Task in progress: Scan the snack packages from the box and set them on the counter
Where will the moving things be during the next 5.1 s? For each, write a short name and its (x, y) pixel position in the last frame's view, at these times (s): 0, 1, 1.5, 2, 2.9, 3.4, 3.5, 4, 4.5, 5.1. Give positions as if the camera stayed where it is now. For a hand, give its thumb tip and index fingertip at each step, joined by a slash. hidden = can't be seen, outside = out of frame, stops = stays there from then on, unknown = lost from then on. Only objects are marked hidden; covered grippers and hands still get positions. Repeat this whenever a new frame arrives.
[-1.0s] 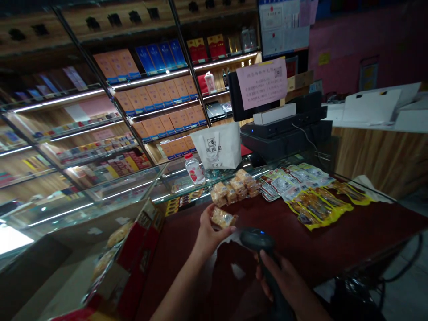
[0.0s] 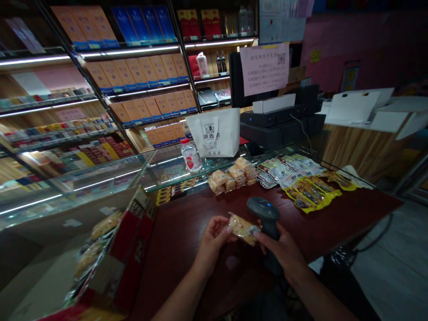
dark gray handheld barcode scanner: (267, 221) (263, 235) (265, 236) (270, 241) (273, 242) (272, 240) (271, 239) (270, 237) stops
golden pastry in clear wrapper: (243, 229) (222, 212) (222, 212) (222, 214) (94, 226) (86, 255) (91, 249) stops
left hand: (233, 229)/(230, 224) (216, 217)/(211, 213) (214, 216)/(210, 211) (215, 218)/(211, 213) (83, 238)/(78, 230) (77, 257)/(73, 252) (79, 260)/(75, 256) (185, 187)/(186, 179) (222, 183)/(215, 166) (223, 185)/(215, 174)
right hand: (254, 230)/(258, 224) (258, 243)/(262, 252) (261, 247)/(263, 252) (267, 251)/(269, 261) (274, 252)/(267, 260) unknown

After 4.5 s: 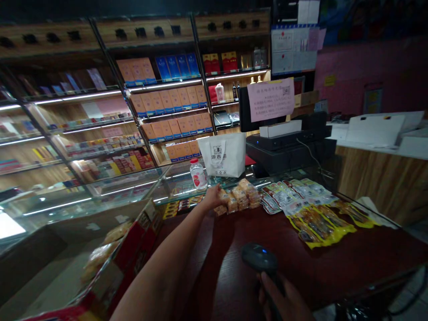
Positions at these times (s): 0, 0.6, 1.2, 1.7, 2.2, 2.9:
dark gray handheld barcode scanner: (265, 267) (263, 268) (268, 265) (274, 262) (272, 259) (253, 269)
golden pastry in clear wrapper: (221, 196) (222, 197) (226, 235) (243, 274) (213, 229) (212, 229)
left hand: (226, 203)/(221, 185) (226, 205)/(220, 193) (235, 248)/(221, 221) (237, 277)/(236, 259) (206, 231)/(205, 224) (205, 232)/(203, 224)
right hand: (266, 271)/(259, 288) (263, 271)/(257, 287) (265, 267)/(261, 281) (256, 278)/(263, 267) (265, 266)/(264, 278) (246, 282)/(252, 293)

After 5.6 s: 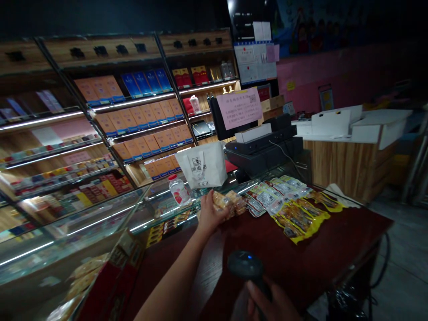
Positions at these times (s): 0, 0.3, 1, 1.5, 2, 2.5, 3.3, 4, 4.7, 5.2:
dark gray handheld barcode scanner: (251, 273) (259, 271) (268, 266) (261, 279) (254, 281) (246, 277) (214, 242) (220, 240) stops
golden pastry in clear wrapper: (221, 202) (211, 252) (237, 286) (209, 253) (208, 253) (204, 253) (182, 240) (189, 239) (62, 252) (51, 293)
left hand: (227, 207)/(214, 191) (224, 262)/(203, 241) (224, 290)/(221, 277) (199, 259)/(195, 251) (199, 262)/(194, 253) (193, 263)/(189, 255) (173, 246)/(172, 242) (180, 245)/(177, 242) (47, 263)/(35, 268) (76, 272)/(57, 277)
right hand: (251, 278)/(249, 301) (257, 272)/(252, 295) (252, 283)/(256, 274) (259, 291)/(261, 304) (251, 299)/(255, 308) (244, 291)/(248, 303) (212, 244)/(216, 254) (217, 247)/(224, 257) (222, 244)/(225, 255) (219, 243)/(221, 252)

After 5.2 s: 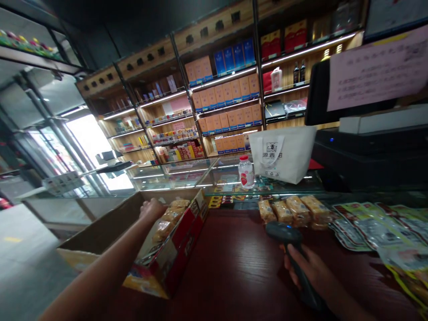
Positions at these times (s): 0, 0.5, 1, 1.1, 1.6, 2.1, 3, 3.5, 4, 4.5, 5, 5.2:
dark gray handheld barcode scanner: (290, 243) (286, 237) (291, 235) (291, 236) (291, 238) (289, 235) (282, 244) (282, 244) (282, 246) (283, 247) (284, 244) (283, 241)
golden pastry in clear wrapper: hidden hidden (312, 187) (314, 184) (244, 223) (246, 219) (246, 218) (246, 218) (245, 219) (196, 198) (171, 201) hidden
left hand: (174, 200)/(165, 198) (295, 197)/(295, 191) (323, 204)/(309, 183) (323, 195)/(305, 178) (245, 221)/(241, 218) (241, 222)/(239, 219) (239, 220)/(237, 215) (240, 221)/(238, 215) (240, 220)/(236, 216) (188, 202)/(184, 195) (178, 196)/(171, 192) (203, 180)/(200, 172)
right hand: (286, 244)/(282, 251) (285, 236)/(282, 242) (283, 234)/(281, 239) (284, 234)/(281, 238) (284, 237)/(285, 244) (287, 239)/(287, 250) (278, 257)/(277, 252) (277, 256)/(281, 258) unknown

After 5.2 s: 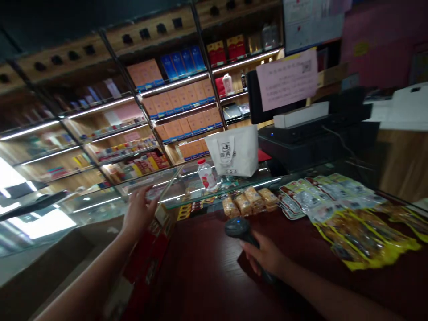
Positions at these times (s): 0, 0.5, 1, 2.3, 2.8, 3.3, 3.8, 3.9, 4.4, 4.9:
dark gray handheld barcode scanner: (243, 235) (245, 231) (245, 229) (250, 233) (250, 232) (250, 229) (248, 228) (245, 232) (242, 236) (243, 235)
golden pastry in clear wrapper: (253, 195) (253, 191) (222, 197) (235, 245) (236, 247) (229, 238) (214, 224) (210, 221) stops
left hand: (159, 197)/(155, 188) (258, 202)/(253, 184) (226, 190)/(228, 189) (227, 246)/(223, 235) (232, 252)/(232, 229) (230, 250)/(222, 236) (210, 227)/(205, 221) (205, 225)/(201, 219) stops
right hand: (239, 241)/(244, 246) (239, 235)/(242, 237) (239, 234)/(244, 237) (244, 236)/(249, 241) (243, 235)/(248, 240) (246, 235)/(250, 238) (245, 238)/(251, 242) (244, 242)/(249, 247) (242, 249)/(247, 254) (243, 248)/(250, 256)

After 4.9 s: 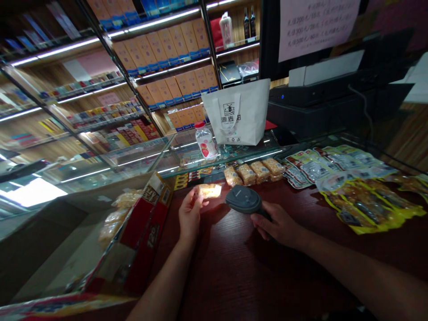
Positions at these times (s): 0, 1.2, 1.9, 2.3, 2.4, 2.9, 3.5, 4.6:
golden pastry in clear wrapper: (210, 191) (101, 228) hidden hidden hidden hidden hidden hidden
golden pastry in clear wrapper: (232, 176) (232, 176) (229, 171) (213, 180) (210, 190) (215, 196) (211, 193) (212, 193)
left hand: (203, 195)/(199, 187) (108, 213)/(96, 218) (229, 181)/(231, 168) (222, 185)/(209, 176) (219, 194)/(204, 185) (211, 201)/(209, 195) (204, 197)/(201, 190) (204, 197)/(201, 190)
right hand: (250, 216)/(256, 223) (249, 210)/(254, 222) (249, 201)/(249, 207) (248, 200)/(248, 205) (248, 200)/(249, 205) (249, 202)/(252, 211) (247, 212)/(251, 218) (247, 211)/(252, 218)

